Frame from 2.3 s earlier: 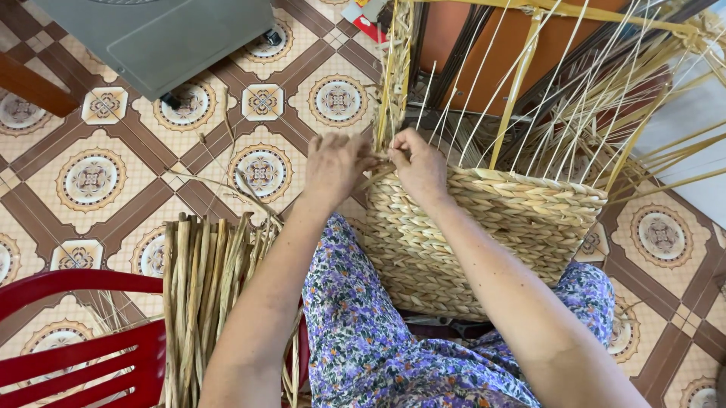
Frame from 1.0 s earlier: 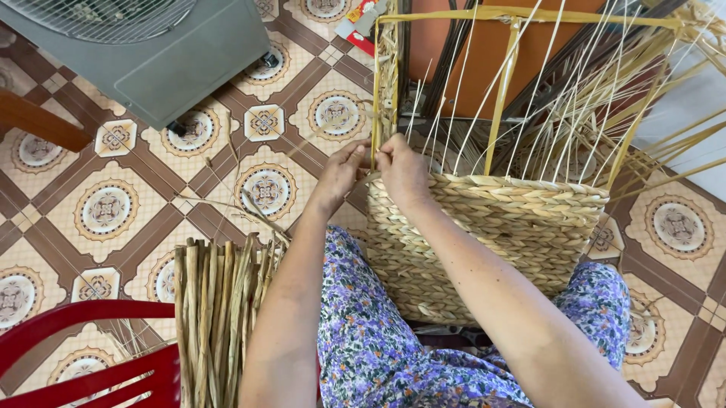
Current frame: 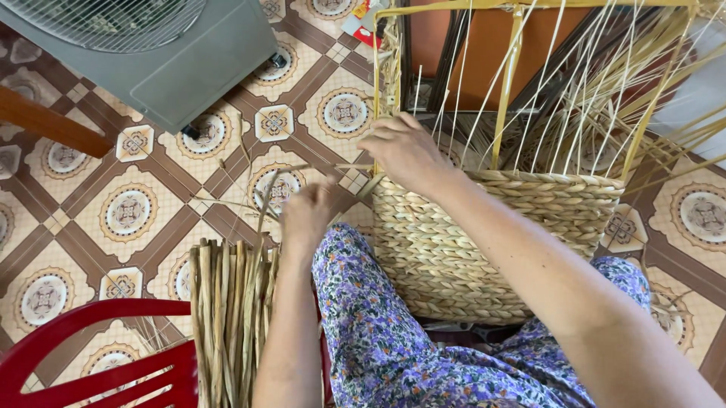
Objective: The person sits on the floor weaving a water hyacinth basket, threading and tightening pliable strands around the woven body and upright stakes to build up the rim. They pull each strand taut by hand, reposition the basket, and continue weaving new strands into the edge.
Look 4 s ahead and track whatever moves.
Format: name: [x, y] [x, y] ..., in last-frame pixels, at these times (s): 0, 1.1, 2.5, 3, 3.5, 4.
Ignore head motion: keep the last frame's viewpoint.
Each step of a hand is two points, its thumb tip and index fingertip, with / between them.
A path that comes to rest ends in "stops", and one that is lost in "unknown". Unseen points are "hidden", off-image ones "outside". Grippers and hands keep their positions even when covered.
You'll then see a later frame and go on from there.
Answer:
woven water hyacinth basket on yellow frame: [490, 218] [495, 225] [481, 223] [502, 222] [505, 218] [498, 224]
water hyacinth strand with pale tip: [365, 190] [356, 177] [475, 218] [496, 238] [499, 237] [478, 250]
tapered water hyacinth strand: [289, 170] [360, 136] [341, 160] [340, 162] [334, 165] [328, 174]
left hand: [329, 179]/[322, 182] [372, 166]/[381, 162] [362, 164]/[376, 163] [366, 159]/[382, 160] [365, 164]/[380, 161] [360, 171]/[374, 170]
right hand: [373, 148]/[363, 143] [394, 161]/[387, 153] [559, 240]/[560, 229] [608, 248]/[595, 244] [629, 242]/[620, 235] [615, 247]/[602, 242]

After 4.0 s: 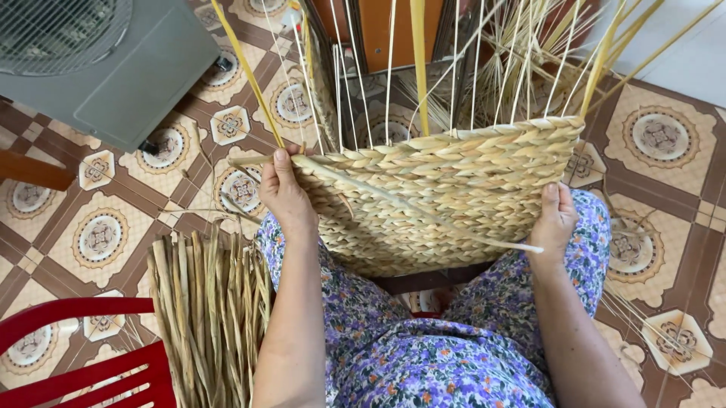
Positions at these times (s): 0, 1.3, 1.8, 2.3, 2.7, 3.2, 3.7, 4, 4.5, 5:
woven water hyacinth basket on yellow frame: [429, 181] [435, 184] [440, 182] [445, 183] [452, 185] [445, 186] [452, 168] [449, 167] [451, 165] [455, 168]
water hyacinth strand with pale tip: [411, 210] [408, 215] [408, 215] [405, 216] [402, 221] [397, 218] [375, 190] [369, 189] [374, 217] [341, 192]
tapered water hyacinth strand: [247, 161] [235, 189] [235, 199] [240, 197] [240, 191] [242, 191] [250, 198] [249, 208] [278, 146] [256, 185]
left hand: [278, 153]/[295, 150] [289, 162]/[289, 154] [293, 159]/[294, 152] [295, 159]/[295, 153] [294, 158]/[295, 153] [291, 162]/[293, 156] [287, 159]/[279, 141] [294, 156]/[291, 143] [291, 130]/[301, 136] [309, 141]/[317, 131]
right hand: [552, 184]/[541, 181] outside unknown

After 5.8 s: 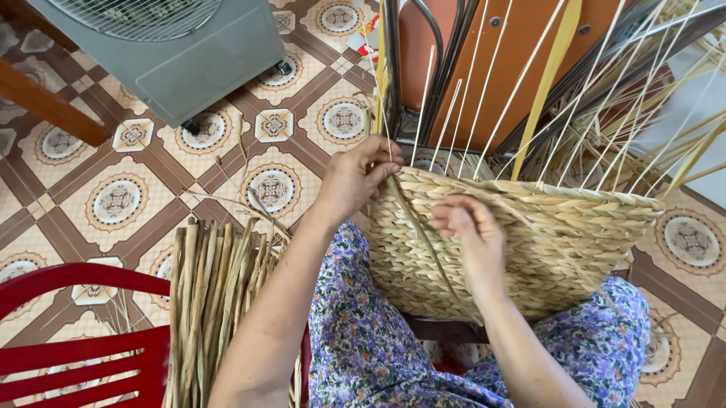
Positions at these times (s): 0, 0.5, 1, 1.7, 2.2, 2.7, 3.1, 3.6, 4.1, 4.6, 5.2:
water hyacinth strand with pale tip: [425, 240] [425, 240] [425, 240] [425, 240] [425, 240] [436, 238] [434, 241] [434, 241] [417, 217] [552, 128] [561, 194]
tapered water hyacinth strand: [471, 190] [492, 196] [492, 196] [492, 196] [492, 196] [502, 198] [521, 203] [521, 203] [521, 203] [521, 203] hidden
long water hyacinth strand: hidden hidden hidden [265, 204] [507, 239] [514, 225] [521, 212] [520, 235] [529, 261] [549, 285] [484, 267]
left hand: [396, 165]/[398, 154] [358, 159]/[367, 140] [267, 257]/[264, 258] [270, 215]/[272, 209] [386, 206]/[388, 196] [394, 174]/[392, 159] [388, 184]/[384, 178] [391, 170]/[384, 165] [398, 165]/[404, 168] [404, 172]/[404, 170] [408, 175]/[415, 172]
right hand: [454, 211]/[449, 200] [449, 229]/[450, 224] [455, 224]/[456, 218] [452, 234]/[450, 221] [647, 228]/[642, 222] unknown

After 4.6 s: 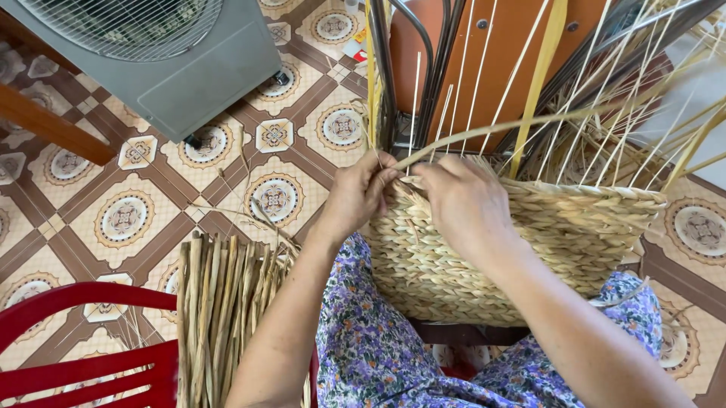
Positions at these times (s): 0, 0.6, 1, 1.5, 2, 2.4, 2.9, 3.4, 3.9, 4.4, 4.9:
water hyacinth strand with pale tip: [533, 122] [548, 187] [445, 180] hidden hidden hidden hidden hidden hidden hidden hidden
long water hyacinth strand: [544, 278] [480, 263] [471, 254] [571, 226] [542, 208] [463, 189] [465, 193] [472, 186] [458, 210] [474, 229] [471, 226]
left hand: [396, 173]/[395, 172] [399, 176]/[407, 173] [387, 169]/[383, 155] [421, 183]/[422, 179] [411, 174]/[411, 174] [419, 179]/[426, 172] [410, 169]/[405, 160] [437, 186]/[435, 182] [430, 176]/[428, 173] [446, 183]/[454, 170] [439, 171]/[441, 175]
right hand: [420, 182]/[421, 171] [437, 192]/[444, 163] [456, 197]/[466, 192] [463, 183]/[461, 176] [443, 154]/[439, 158] [461, 196]/[461, 167] [470, 207]/[489, 198] [480, 180]/[474, 174] [458, 159]/[453, 163] [474, 207]/[487, 172] [476, 215]/[470, 199]

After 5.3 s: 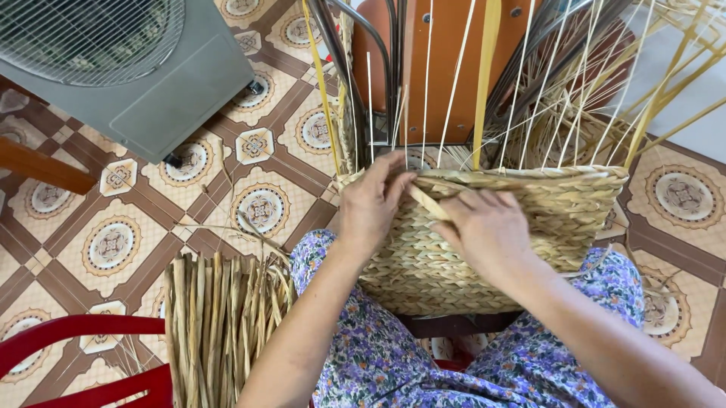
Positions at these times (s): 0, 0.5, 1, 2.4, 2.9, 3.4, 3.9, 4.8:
long water hyacinth strand: [437, 210] [533, 117] [551, 172] [467, 189] [451, 198] [458, 204] [503, 224] [458, 212]
left hand: [409, 174]/[401, 154] [415, 174]/[404, 169] [417, 166]/[415, 164] [434, 175]/[426, 168] [427, 166]/[426, 166] [444, 173]/[450, 163] [439, 163]/[441, 162] [432, 165]/[430, 155]
right hand: [436, 226]/[447, 204] [441, 192]/[438, 188] [484, 174]/[465, 172] [469, 205]/[466, 194] [467, 181]/[457, 178] [471, 208]/[483, 192] [444, 194]/[449, 175] [470, 229]/[468, 217]

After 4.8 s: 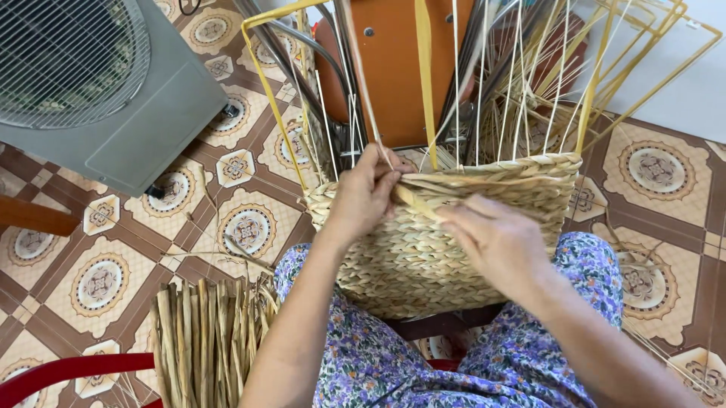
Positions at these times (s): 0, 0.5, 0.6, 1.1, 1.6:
long water hyacinth strand: [431, 212] [504, 166] [517, 179] [590, 159] [458, 182]
left hand: [401, 169]/[398, 160] [410, 176]/[403, 171] [406, 170]/[402, 169] [423, 181]/[425, 168] [420, 167]/[406, 143]
right hand: [444, 227]/[441, 216] [429, 175]/[429, 155] [436, 157]/[431, 149] [463, 165]/[463, 139] [481, 185]/[490, 181]

